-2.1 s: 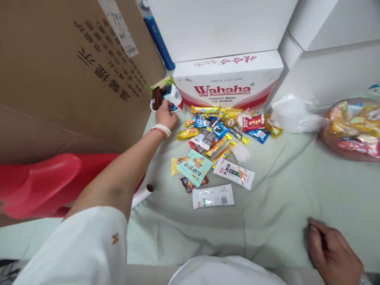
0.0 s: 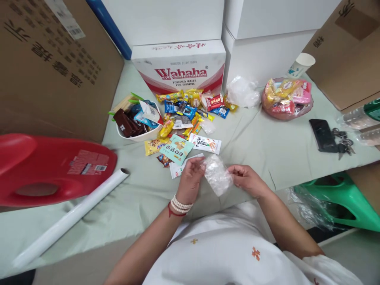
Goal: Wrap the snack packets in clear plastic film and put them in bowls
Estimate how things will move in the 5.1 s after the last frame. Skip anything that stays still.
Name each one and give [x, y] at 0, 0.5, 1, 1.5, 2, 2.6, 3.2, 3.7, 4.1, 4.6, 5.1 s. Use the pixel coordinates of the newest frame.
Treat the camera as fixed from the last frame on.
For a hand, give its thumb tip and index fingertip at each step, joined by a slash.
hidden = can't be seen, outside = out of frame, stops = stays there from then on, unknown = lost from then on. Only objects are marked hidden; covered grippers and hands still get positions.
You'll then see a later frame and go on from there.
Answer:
clear plastic film sheet: [217, 174] [217, 160] [210, 168] [198, 172] [189, 184] [203, 169] [220, 171] [220, 179] stops
mint green snack packet: [176, 149] [176, 149] [176, 149] [176, 149] [176, 149] [176, 149] [176, 149] [173, 150] [225, 168] [227, 169] [224, 174]
left hand: [205, 166]/[199, 163] [206, 162]/[202, 166] [200, 176]/[199, 180] [197, 166]/[196, 170] [190, 164]/[190, 172] [175, 158]/[183, 166] [209, 180]/[215, 170] [211, 185]/[215, 174] [212, 183]/[212, 167] [209, 187]/[210, 172] [203, 188]/[209, 177]
right hand: [226, 175]/[224, 175] [233, 168]/[232, 167] [221, 179]/[223, 162] [213, 160]/[214, 161] [218, 163]/[214, 165] [237, 152]/[240, 156] [261, 140]/[263, 137] [174, 147]/[178, 142] [224, 164]/[228, 163] [230, 163]/[236, 160] [228, 120]/[228, 119]

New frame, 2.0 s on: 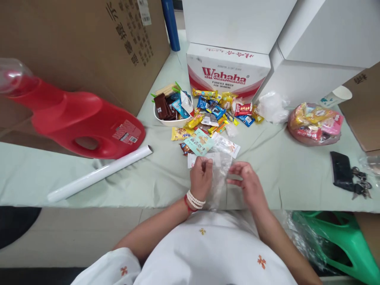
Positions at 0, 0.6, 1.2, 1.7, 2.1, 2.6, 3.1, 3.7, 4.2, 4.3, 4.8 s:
clear plastic film sheet: [218, 176] [227, 166] [239, 173] [238, 180] [238, 180] [238, 180] [238, 180] [238, 180] [238, 180] [238, 180] [240, 184]
mint green snack packet: [199, 142] [199, 142] [199, 142] [196, 142] [242, 172] [240, 174] [237, 177] [237, 177] [237, 177] [237, 177] [238, 174]
small red snack packet: [243, 109] [243, 109] [243, 109] [243, 109] [243, 109] [243, 109] [243, 109] [240, 110] [235, 172] stops
left hand: [213, 159]/[210, 166] [200, 150]/[202, 159] [222, 179]/[228, 172] [222, 185]/[227, 175] [223, 183]/[227, 168] [220, 185]/[223, 172] [214, 185]/[221, 176] [213, 185]/[220, 176] [205, 200]/[217, 194] [209, 202]/[217, 196] [230, 202]/[235, 199]
right hand: [241, 166]/[232, 166] [256, 161]/[256, 166] [280, 157]/[282, 154] [198, 140]/[202, 137] [243, 168]/[244, 168] [244, 169]/[249, 169] [253, 129]/[251, 129] [244, 111]/[245, 108] [243, 174]/[238, 171] [242, 174]/[238, 167] [242, 189]/[235, 178]

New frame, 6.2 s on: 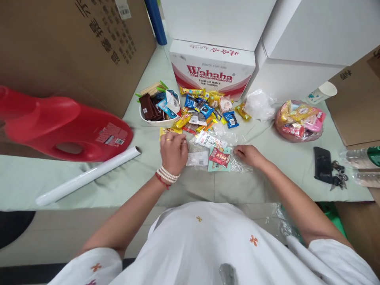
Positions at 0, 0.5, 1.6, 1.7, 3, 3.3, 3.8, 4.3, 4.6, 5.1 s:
clear plastic film sheet: [215, 157] [229, 154] [218, 162] [218, 162] [217, 161] [221, 155] [236, 160] [293, 126] [315, 113] [328, 110]
mint green snack packet: [220, 161] [223, 159] [217, 166] [216, 167] [217, 164] [221, 158] [235, 161] [290, 128] [315, 113] [329, 110]
small red snack packet: [220, 157] [222, 156] [217, 163] [216, 164] hidden hidden hidden hidden hidden hidden
left hand: [185, 144]/[188, 138] [219, 161]/[224, 157] [199, 164]/[200, 163] [199, 165]/[199, 166] [216, 158]/[215, 154] [221, 158]/[222, 156] [233, 162]/[229, 159] [210, 169]/[208, 167] [206, 172]/[206, 169] [205, 168]/[208, 169]
right hand: [236, 152]/[234, 155] [225, 138]/[226, 123] [229, 170]/[214, 169] [229, 171]/[214, 170] [214, 178]/[216, 157] [229, 165]/[221, 158] [238, 162]/[236, 159] unknown

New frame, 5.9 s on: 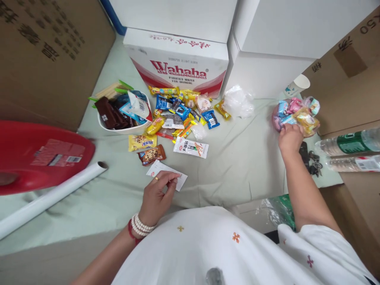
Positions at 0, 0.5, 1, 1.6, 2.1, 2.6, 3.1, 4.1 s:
clear plastic film sheet: hidden [249, 112] [218, 172] [212, 167] [204, 165] [185, 175] [201, 176] [206, 170]
left hand: [175, 180]/[180, 178] [162, 188]/[168, 185] [214, 170]/[212, 170] [205, 170]/[203, 172] [190, 176]/[189, 179] [179, 165]/[176, 165] [185, 164]/[187, 165] [194, 168]/[195, 170]
right hand: [282, 131]/[281, 126] [251, 112]/[251, 115] [220, 170]/[220, 165] [217, 163]/[218, 161] [233, 162]/[230, 154] [205, 168]/[201, 169] [205, 166]/[209, 166] [215, 158]/[219, 161]

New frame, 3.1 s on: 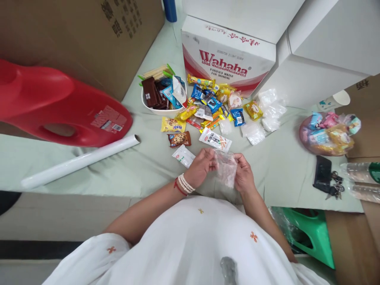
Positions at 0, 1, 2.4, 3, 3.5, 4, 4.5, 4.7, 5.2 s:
clear plastic film sheet: [226, 168] [232, 165] [225, 167] [234, 174] [231, 177] [230, 177] [230, 178] [233, 186] [232, 182]
left hand: [215, 152]/[213, 155] [222, 158]/[219, 161] [214, 158]/[210, 163] [222, 176]/[220, 174] [215, 170]/[216, 169] [197, 166]/[202, 164] [215, 164]/[212, 168] [215, 167]/[211, 165] [207, 155]/[205, 163]
right hand: [232, 160]/[233, 160] [242, 154]/[243, 158] [240, 164]/[240, 165] [251, 162]/[253, 161] [233, 171]/[234, 172] [247, 183]/[253, 170] [240, 166]/[236, 167] [252, 168]/[248, 171] [253, 162]/[250, 166]

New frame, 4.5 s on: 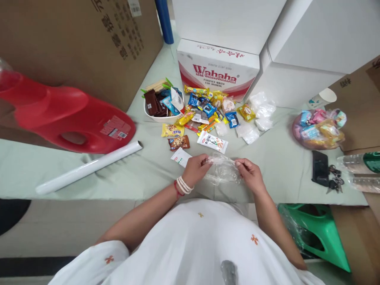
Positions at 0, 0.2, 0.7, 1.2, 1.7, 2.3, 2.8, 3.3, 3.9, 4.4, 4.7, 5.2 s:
clear plastic film sheet: [223, 169] [226, 177] [225, 173] [234, 174] [233, 168] [229, 175] stops
white snack packet with black lettering: [213, 142] [213, 142] [213, 142] [213, 142] [213, 142] [211, 141] [204, 146] [184, 153] [216, 146] [222, 166] stops
white snack packet with barcode: [182, 158] [182, 158] [182, 158] [182, 158] [182, 158] [182, 158] [182, 158] [184, 164] [214, 151] [221, 169] [221, 168] [222, 166]
left hand: [213, 162]/[210, 167] [212, 165]/[209, 164] [205, 154]/[204, 162] [218, 171]/[223, 162] [220, 179]/[215, 155] [221, 198]/[219, 164] [222, 201]/[218, 166] [222, 202]/[218, 170] [214, 190]/[215, 159] [207, 184]/[209, 154] stops
right hand: [236, 163]/[233, 165] [248, 164]/[245, 168] [248, 158]/[247, 163] [255, 161]/[255, 168] [253, 181]/[258, 170] [213, 151]/[214, 137] [202, 146]/[206, 136] [186, 153]/[190, 150] [215, 151]/[217, 146] [225, 174]/[221, 160] [224, 176]/[221, 159] [224, 172]/[221, 158]

